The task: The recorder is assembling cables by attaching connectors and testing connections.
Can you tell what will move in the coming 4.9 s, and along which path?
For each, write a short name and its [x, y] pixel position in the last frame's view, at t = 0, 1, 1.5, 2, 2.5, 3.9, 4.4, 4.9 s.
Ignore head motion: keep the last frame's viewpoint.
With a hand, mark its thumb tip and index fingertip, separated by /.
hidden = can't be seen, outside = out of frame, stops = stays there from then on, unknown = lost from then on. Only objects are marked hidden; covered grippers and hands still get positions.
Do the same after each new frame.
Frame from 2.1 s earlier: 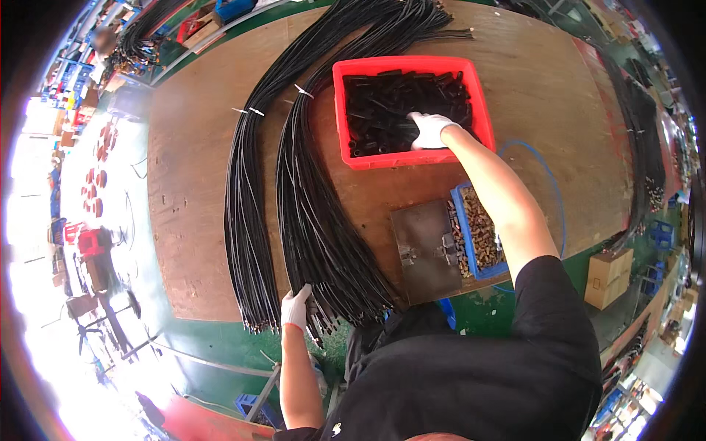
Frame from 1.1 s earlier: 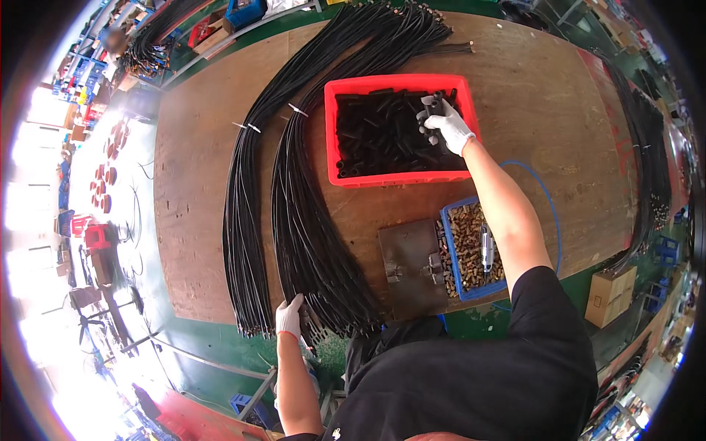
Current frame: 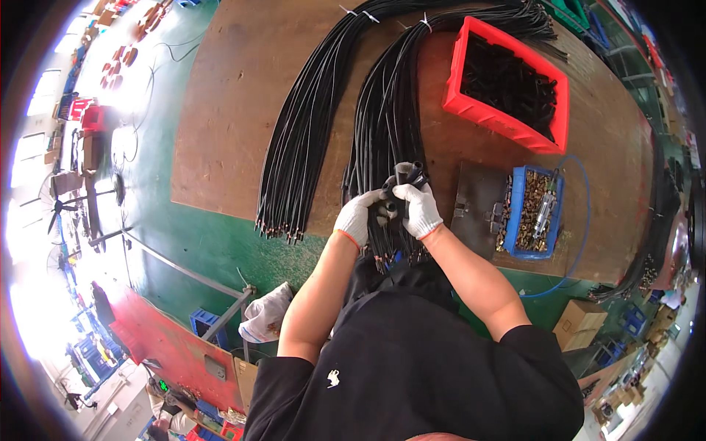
handful of black rubber sleeves: [403, 185] [391, 207] [411, 240] [430, 268] [413, 245] [403, 218] [422, 238] [433, 264]
bundle of black cables with sleeves: [387, 127] [385, 129] [388, 140] [387, 144] [385, 144] [383, 144] [386, 147] [389, 145]
left hand: [381, 189]/[386, 196] [372, 192]/[378, 198] [376, 197]/[378, 200] [385, 194]/[387, 200] [395, 200]/[395, 204] [385, 197]/[399, 203] [384, 199]/[389, 204] [393, 198]/[395, 201]
right hand: [403, 186]/[406, 167] [381, 217]/[379, 213] [401, 250]/[402, 249] [419, 283]/[419, 271] [403, 253]/[404, 253] [401, 213]/[391, 208] [412, 246]/[413, 242] [422, 274]/[426, 274]

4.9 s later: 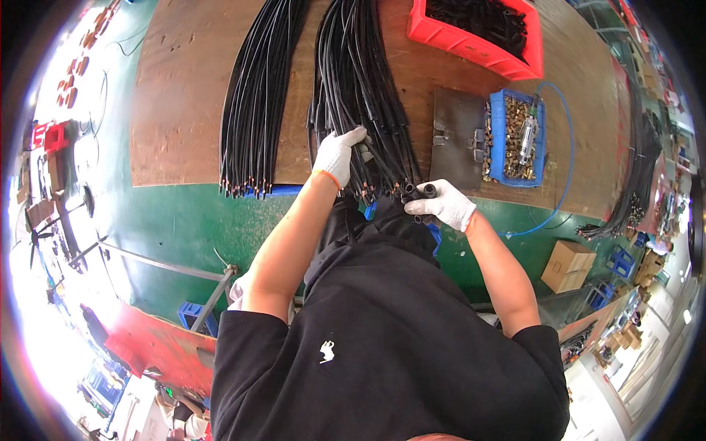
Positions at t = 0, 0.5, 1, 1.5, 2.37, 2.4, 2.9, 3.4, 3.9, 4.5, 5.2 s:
handful of black rubber sleeves: [420, 194] [391, 171] [365, 95] [385, 107] [384, 140] [385, 142] [403, 186] [410, 195] [407, 196] [354, 116] [367, 124]
bundle of black cables with sleeves: [355, 75] [351, 72] [343, 65] [344, 67] [351, 72] [352, 72] [353, 78] [354, 76] [355, 74] [347, 71] [343, 64]
left hand: [365, 130]/[368, 133] [367, 136]/[367, 140] [335, 130]/[339, 139] [349, 132]/[353, 132] [333, 134]/[338, 140] [333, 135]/[338, 140] [350, 135]/[352, 132] [356, 135]/[356, 133] [360, 137]/[361, 134] [325, 135]/[326, 141] [330, 128]/[336, 137]
right hand: [410, 207]/[414, 207] [379, 170]/[381, 174] [355, 82]/[359, 90] [384, 90]/[382, 101] [373, 148]/[373, 142] [374, 151]/[374, 145] [393, 197]/[392, 187] [400, 207]/[399, 197] [397, 200]/[396, 193] [344, 124]/[348, 120] [349, 128]/[352, 121]

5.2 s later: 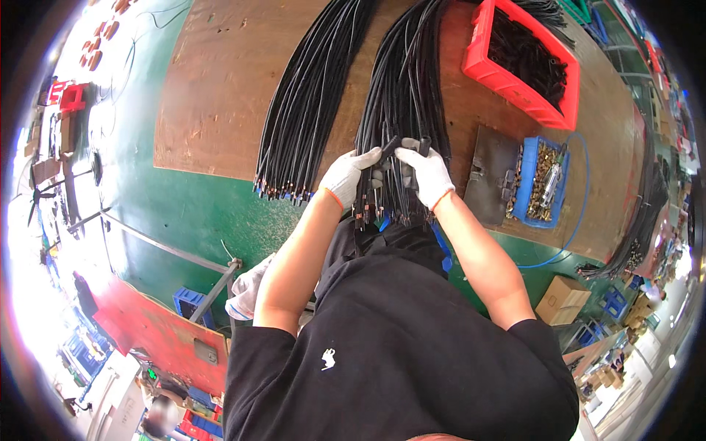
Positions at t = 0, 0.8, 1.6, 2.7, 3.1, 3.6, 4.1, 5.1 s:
handful of black rubber sleeves: [417, 151] [415, 199] [422, 214] [417, 137] [411, 151] [429, 208] [438, 229] [432, 154]
bundle of black cables with sleeves: [405, 88] [404, 98] [409, 102] [404, 92] [405, 95] [408, 105] [409, 107] [406, 100]
left hand: [382, 149]/[386, 159] [386, 157]/[386, 158] [401, 161]/[397, 160] [391, 153]/[390, 155] [370, 146]/[384, 153] [400, 153]/[399, 159] [406, 154]/[404, 158] [394, 151]/[395, 155]
right hand: [400, 153]/[403, 145] [404, 212]/[403, 196] [409, 225]/[407, 210] [409, 121]/[409, 127] [407, 142]/[406, 151] [421, 219]/[417, 203] [430, 240]/[424, 225] [426, 159]/[423, 144]

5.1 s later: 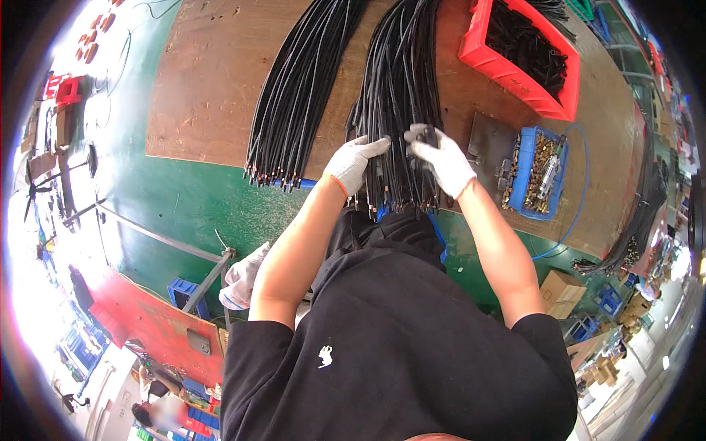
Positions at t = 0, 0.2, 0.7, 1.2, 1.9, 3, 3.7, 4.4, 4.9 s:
handful of black rubber sleeves: [425, 139] [449, 167] [466, 190] [453, 196] [407, 105] [472, 201] hidden hidden hidden
bundle of black cables with sleeves: [398, 84] [399, 83] [405, 83] [408, 84] [396, 79] [410, 82] [406, 78] [404, 74] [413, 71]
left hand: [386, 136]/[387, 141] [400, 140]/[398, 145] [411, 134]/[410, 141] [423, 141]/[418, 144] [370, 134]/[377, 137] [412, 127]/[415, 133] [398, 140]/[401, 150] [379, 151]/[385, 156] [401, 145]/[403, 148]
right hand: [419, 144]/[416, 129] [445, 164]/[444, 157] [468, 188]/[470, 185] [445, 196]/[450, 196] [403, 102]/[415, 106] [474, 210]/[480, 199] [407, 125]/[417, 123] [496, 35]/[504, 27] [508, 43]/[512, 39]

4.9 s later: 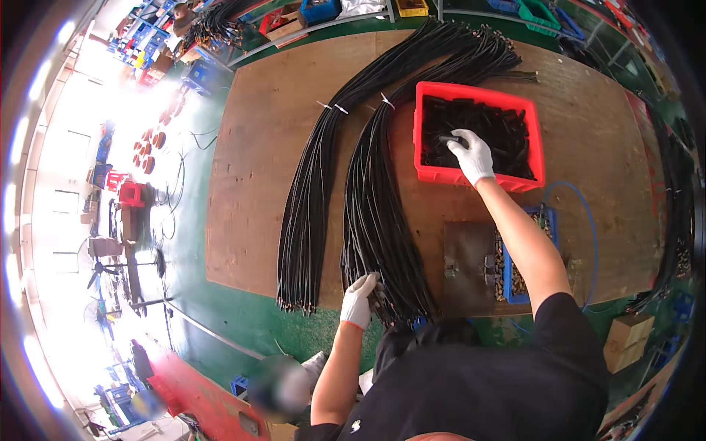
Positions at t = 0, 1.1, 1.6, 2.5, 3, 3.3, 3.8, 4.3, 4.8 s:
bundle of black cables with sleeves: [377, 209] [376, 220] [368, 227] [367, 233] [374, 223] [376, 222] [380, 220] [376, 223] [376, 229]
single black rubber sleeve: [451, 140] [439, 289] [405, 290] [385, 238] hidden hidden hidden hidden hidden
left hand: [376, 275]/[383, 275] [376, 253]/[383, 250] [401, 271]/[407, 269] [399, 310]/[397, 309] [369, 273]/[362, 278] [368, 270]/[361, 274] [391, 285]/[387, 285] [399, 296]/[392, 291] [375, 295]/[360, 293]
right hand: [454, 144]/[459, 136] [440, 305]/[433, 285] [404, 300]/[404, 292] [380, 231]/[387, 224] [405, 288]/[415, 281] [402, 295]/[411, 285] [395, 282]/[395, 278] [388, 265]/[394, 263] [421, 269]/[434, 263]

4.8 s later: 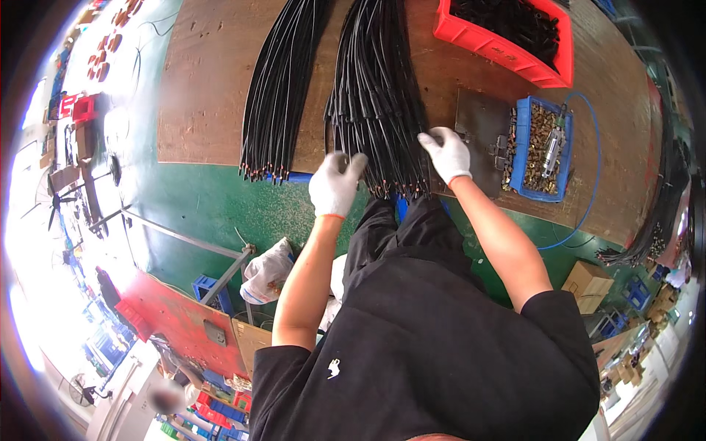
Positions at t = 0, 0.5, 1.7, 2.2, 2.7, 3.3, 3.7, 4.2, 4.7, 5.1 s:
bundle of black cables with sleeves: [374, 79] [371, 82] [376, 102] [376, 102] [376, 102] [376, 102] [376, 102] [374, 105] [372, 106] [379, 104]
blue plastic stool: [402, 207] [402, 207] [402, 207] [414, 249] [404, 228] [392, 202] [413, 227] [413, 227] [413, 227] hidden
left hand: [368, 159]/[346, 158] [376, 140]/[324, 134] [370, 161]/[315, 148] [399, 163]/[366, 131] [390, 165]/[352, 134] [378, 156]/[353, 144] [399, 205]/[395, 197] [405, 187]/[409, 185] [406, 189]/[411, 189] [408, 197]/[411, 199]
right hand: [421, 136]/[434, 133] [391, 148]/[414, 137] [426, 213]/[431, 211] [406, 219]/[411, 219] [428, 233]/[430, 231] [399, 195]/[400, 189] [427, 208]/[427, 207] [410, 179]/[406, 170] [411, 183]/[409, 174] [413, 191]/[412, 182]

